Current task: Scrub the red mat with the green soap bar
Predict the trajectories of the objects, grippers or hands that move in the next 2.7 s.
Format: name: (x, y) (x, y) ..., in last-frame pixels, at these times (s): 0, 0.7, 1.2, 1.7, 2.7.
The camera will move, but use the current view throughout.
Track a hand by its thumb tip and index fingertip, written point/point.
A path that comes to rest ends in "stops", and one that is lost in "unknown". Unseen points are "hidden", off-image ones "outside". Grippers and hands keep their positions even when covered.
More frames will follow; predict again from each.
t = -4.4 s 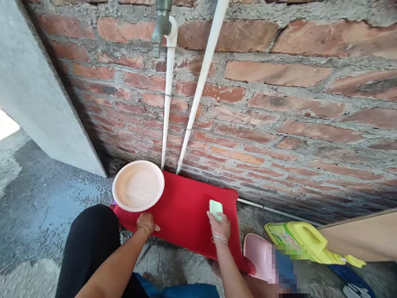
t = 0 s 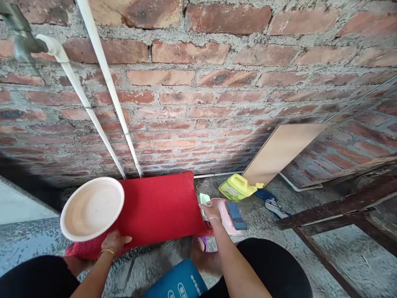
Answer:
green soap bar: (205, 201) (203, 206) (165, 195) (136, 197) (147, 208)
left hand: (128, 237)/(120, 237) (129, 237)/(119, 236) (123, 237)/(116, 235) (124, 241)/(121, 234) (114, 239)/(111, 238)
right hand: (201, 204)/(206, 204) (201, 208)/(205, 208) (162, 202)/(167, 196) (136, 206)/(139, 198) (146, 218)/(150, 209)

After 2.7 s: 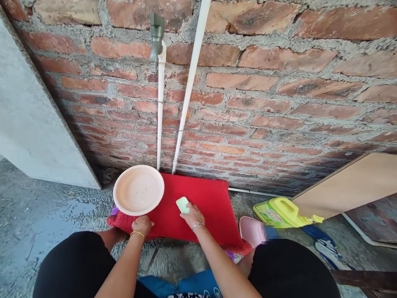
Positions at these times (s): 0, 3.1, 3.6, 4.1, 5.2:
green soap bar: (183, 205) (236, 225) (197, 219) hidden (184, 190)
left hand: (152, 224)/(147, 222) (158, 221)/(156, 220) (158, 223)/(156, 221) (175, 227)/(175, 214) (185, 196)/(176, 190)
right hand: (182, 215)/(186, 207) (228, 230)/(233, 228) (207, 227)/(211, 222) unknown

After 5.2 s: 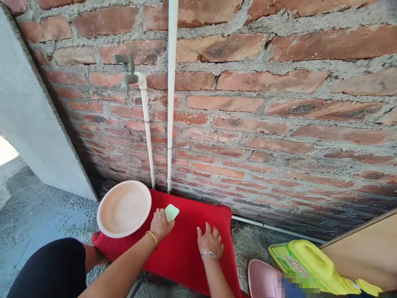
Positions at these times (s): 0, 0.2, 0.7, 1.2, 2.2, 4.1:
green soap bar: (171, 213) (166, 196) (195, 205) (169, 207) (222, 213) (208, 244)
left hand: (171, 220)/(163, 211) (168, 200)/(160, 195) (195, 210)/(187, 202) (176, 212)/(168, 206) (225, 217)/(216, 210) (208, 258)/(202, 239)
right hand: (200, 230)/(205, 224) (196, 237)/(201, 231) (198, 237)/(201, 231) (198, 237)/(201, 230) (198, 242)/(199, 236) unknown

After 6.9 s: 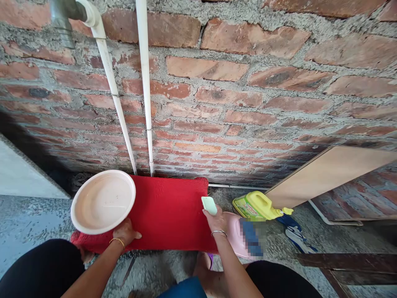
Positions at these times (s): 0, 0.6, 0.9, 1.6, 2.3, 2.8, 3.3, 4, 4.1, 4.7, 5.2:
green soap bar: (209, 205) (202, 201) (189, 207) (191, 211) (188, 207) (191, 200) (178, 191) (161, 179) (175, 179) (206, 192) (213, 209)
right hand: (201, 208)/(209, 203) (199, 207)/(206, 199) (188, 215)/(193, 203) (192, 221)/(192, 210) (189, 216)/(189, 206) (190, 207)/(193, 200) unknown

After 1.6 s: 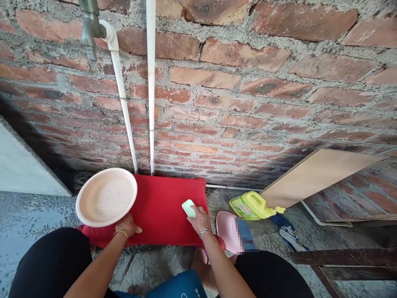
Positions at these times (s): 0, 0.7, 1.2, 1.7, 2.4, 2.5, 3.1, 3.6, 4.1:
green soap bar: (189, 209) (186, 205) (190, 198) (177, 189) (161, 178) (174, 178) (204, 191) (210, 207) (160, 218)
right hand: (190, 218)/(190, 207) (187, 213)/(188, 203) (189, 205)/(191, 198) unknown

